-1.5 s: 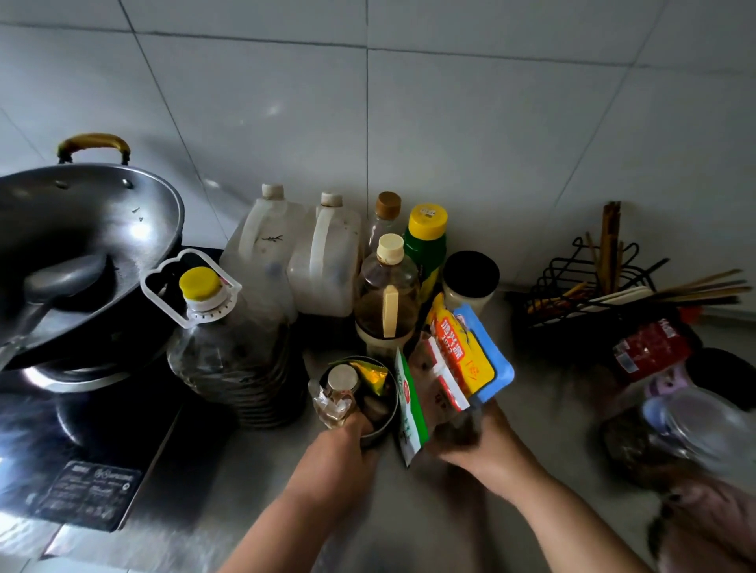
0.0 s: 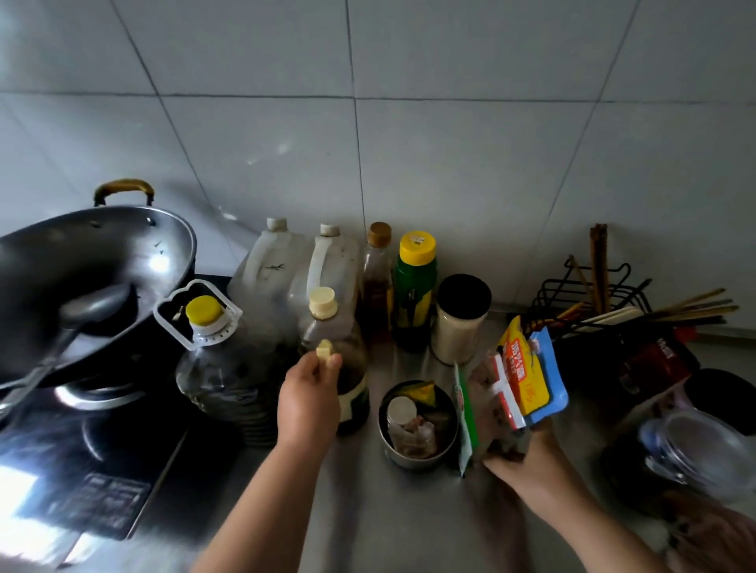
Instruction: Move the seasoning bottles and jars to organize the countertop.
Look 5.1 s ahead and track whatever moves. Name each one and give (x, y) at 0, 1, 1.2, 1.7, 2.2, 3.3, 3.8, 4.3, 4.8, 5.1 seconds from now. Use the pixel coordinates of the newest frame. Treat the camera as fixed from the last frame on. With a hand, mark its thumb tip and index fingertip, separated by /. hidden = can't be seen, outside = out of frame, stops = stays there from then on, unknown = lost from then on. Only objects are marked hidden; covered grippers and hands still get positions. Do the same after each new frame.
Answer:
metal cup of small sachets: (418, 424) (418, 424) (418, 424) (406, 424) (389, 352) stops
bunch of seasoning packets: (508, 390) (494, 384) (492, 384) (491, 384) (483, 386) (429, 394) (428, 390) (427, 395) (423, 381) (446, 387)
large yellow-capped oil bottle: (228, 372) (240, 350) stops
left hand: (334, 351)/(335, 373) (270, 419)/(261, 395) (300, 432)/(298, 437) (379, 445)/(394, 457) (410, 390)/(423, 388) (376, 373)/(374, 392) (418, 405)/(396, 345) (390, 395)/(400, 371) (449, 413)/(413, 378) (431, 410)/(429, 376)
right hand: (475, 461)/(495, 406) (460, 461)/(475, 398) (461, 460)/(475, 393) (469, 437)/(490, 391) (480, 432)/(502, 411) (438, 433)/(452, 422) (422, 429)/(451, 402) (432, 436)/(449, 417) (430, 455)/(436, 381) (521, 431)/(537, 390)

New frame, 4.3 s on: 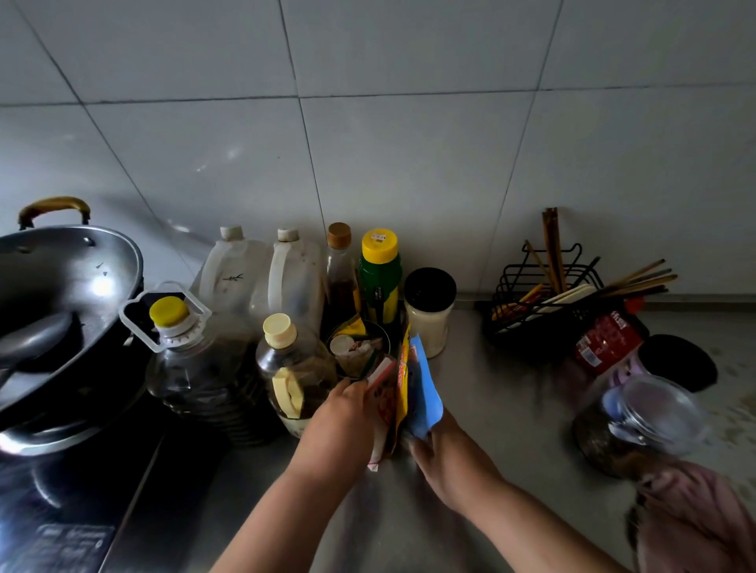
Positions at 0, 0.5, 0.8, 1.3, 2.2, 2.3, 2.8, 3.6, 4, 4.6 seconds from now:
bunch of seasoning packets: (402, 392) (396, 378) (420, 381) (420, 385) (400, 373) (399, 376) (387, 391) (380, 397) (380, 393) (388, 388)
clear-lidded jar: (640, 425) (640, 425) (640, 425) (627, 415) (450, 392) stops
left hand: (364, 397)/(372, 371) (424, 407)/(386, 376) (407, 407)/(402, 372) (409, 408)/(405, 363) (434, 417)/(407, 399) (425, 421)/(394, 373) (363, 434)/(352, 408) (353, 452)/(325, 464) (350, 456)/(333, 436) (389, 446)/(350, 368)
right hand: (410, 432)/(426, 411) (409, 451)/(409, 377) (495, 416)/(507, 374) (611, 422)/(688, 399) (433, 414)/(472, 371) (433, 409)/(470, 369) (434, 413)/(471, 375) (359, 475)/(376, 462) (359, 442)/(375, 448) (365, 442)/(402, 392)

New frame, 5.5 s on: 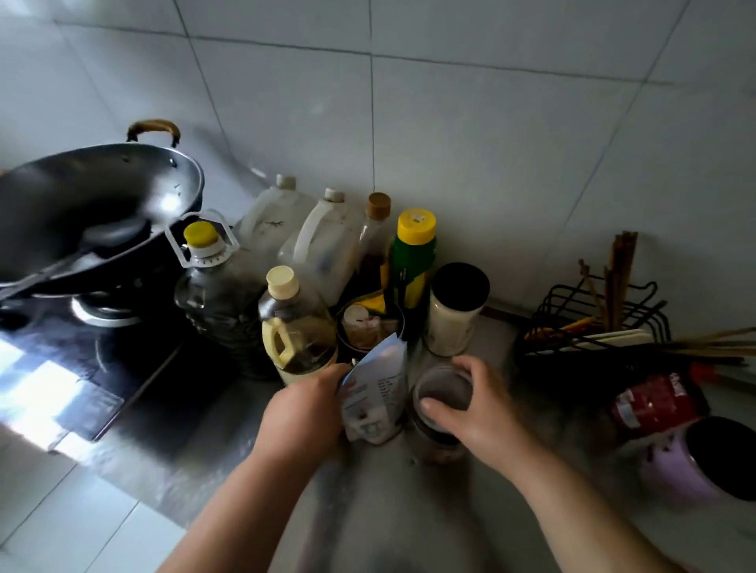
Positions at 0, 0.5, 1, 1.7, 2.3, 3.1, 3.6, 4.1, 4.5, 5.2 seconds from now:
metal cup of small sachets: (369, 326) (369, 326) (422, 363) (483, 396) stops
bunch of seasoning packets: (374, 390) (335, 432) (336, 435) (336, 427) (340, 427) (371, 394) (361, 384) (355, 390) (364, 375) (360, 376)
clear-lidded jar: (442, 405) (422, 442) (422, 442) (407, 390) (367, 305) stops
left hand: (352, 379)/(357, 364) (312, 421)/(321, 405) (309, 428)/(320, 409) (312, 430)/(323, 414) (312, 428)/(324, 413) (340, 380)/(332, 357) (310, 379)/(308, 346) (339, 455)/(326, 402) (342, 407)/(332, 409) (340, 443)/(323, 460)
right hand: (422, 401)/(451, 357) (396, 348)/(401, 339) (436, 389)/(449, 391) (420, 387)/(420, 402) (379, 339)/(396, 324) (341, 460)/(379, 384) (320, 439)/(378, 374) (328, 441)/(373, 392) (336, 432)/(378, 375) (510, 420)/(511, 422)

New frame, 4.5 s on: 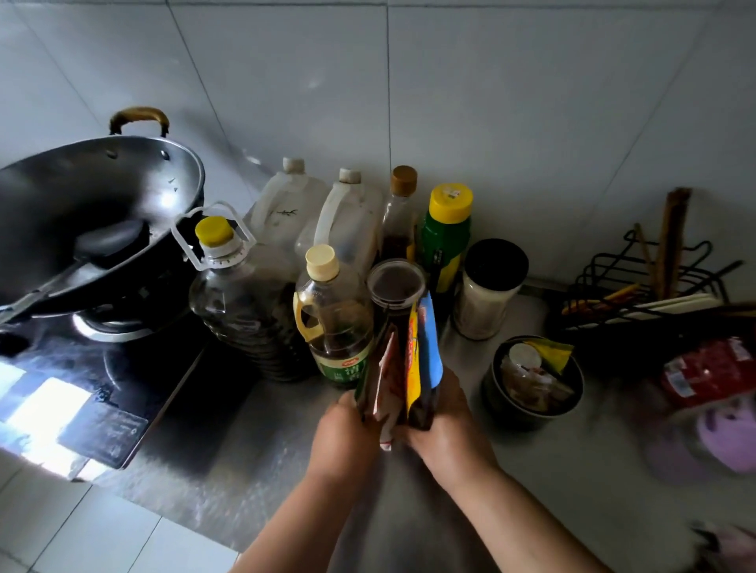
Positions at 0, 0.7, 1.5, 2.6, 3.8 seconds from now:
metal cup of small sachets: (534, 380) (541, 384) (481, 354) stops
bunch of seasoning packets: (404, 369) (401, 370) (404, 381) (410, 391) (388, 375)
pink-labeled jar with black lid: (721, 435) (721, 435) (721, 435) (552, 439) (474, 422)
left hand: (384, 405)/(373, 407) (389, 444)/(371, 464) (452, 481)/(448, 495) (465, 464)/(469, 482) (410, 464)/(409, 473)
right hand: (383, 433)/(417, 367) (564, 402)/(561, 403) (598, 414)/(606, 393) (529, 450)/(560, 362) (608, 334)/(625, 302)

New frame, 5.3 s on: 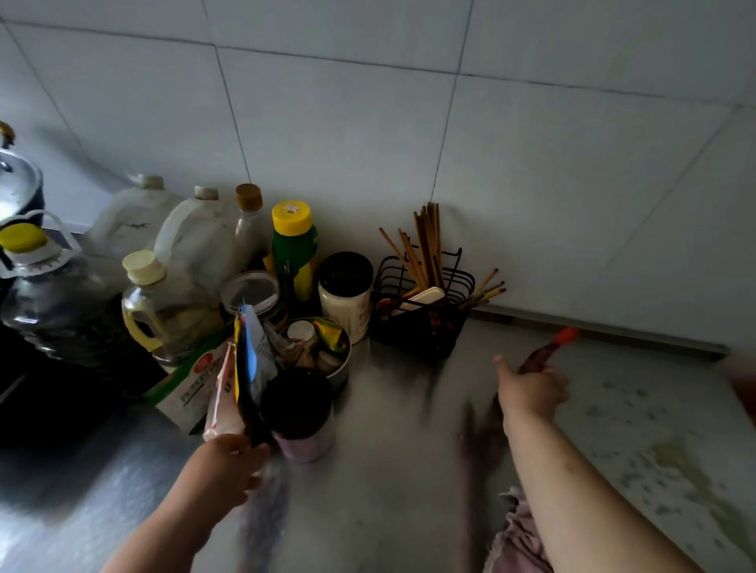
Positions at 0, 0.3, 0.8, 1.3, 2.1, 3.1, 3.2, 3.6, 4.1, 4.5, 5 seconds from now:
bunch of seasoning packets: (230, 378) (229, 380) (226, 379) (238, 377) (262, 366) (268, 365) (267, 365) (265, 368) (279, 365) stops
pink-labeled jar with black lid: (299, 413) (299, 413) (299, 413) (299, 413) (299, 413) (299, 413) (299, 413) (299, 413) (299, 413) (299, 413) (324, 420)
red spouted sauce pouch: (541, 357) (516, 354) (369, 408) (332, 459) (150, 491) (199, 395) (215, 362) (222, 380) stops
left hand: (266, 456)/(267, 460) (267, 452)/(268, 460) (233, 444)/(195, 456) (230, 442)/(207, 382) (212, 436)/(214, 423) (190, 403)/(195, 397) (188, 402)/(200, 388) (202, 441)/(205, 398) (218, 409)/(215, 404) (217, 422)/(205, 412) (206, 441)/(195, 449)
right hand: (503, 359)/(542, 378) (503, 360)/(495, 377) (385, 408)/(388, 443) (353, 467)/(354, 494) (184, 500)/(177, 551) (185, 436)/(195, 436) (193, 414)/(221, 391) (215, 462)/(237, 463) (219, 443)/(249, 401) (283, 467)/(303, 466) (313, 450)/(381, 427)

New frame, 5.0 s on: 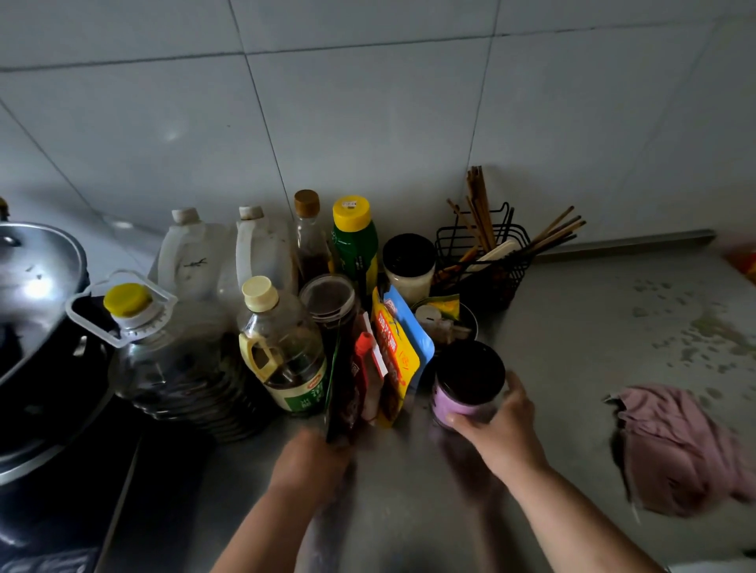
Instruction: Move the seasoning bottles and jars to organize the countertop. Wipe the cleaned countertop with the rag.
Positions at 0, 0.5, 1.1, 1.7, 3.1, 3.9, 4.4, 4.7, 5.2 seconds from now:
pink-labeled jar with black lid: (468, 383) (505, 220) (311, 259) (310, 263) (310, 263) (310, 263) (310, 263) hidden hidden
pink rag: (679, 449) (679, 449) (679, 449) (679, 449) (748, 385) (597, 349) (631, 275) (584, 282) (663, 268)
left hand: (348, 446)/(340, 457) (321, 442)/(316, 431) (291, 451)/(287, 434) (335, 463)/(331, 485) (615, 365)/(620, 361) (524, 381)/(509, 365) (546, 358)/(508, 348) (549, 375)/(512, 360) (558, 371)/(535, 364)
right hand: (448, 418)/(493, 379) (460, 262)/(540, 214) (324, 291)/(352, 249) (503, 290)/(499, 285) (690, 371)/(678, 352) (519, 379)/(496, 351) (568, 246)/(555, 229) (520, 269)/(499, 251) (658, 263)/(644, 234)

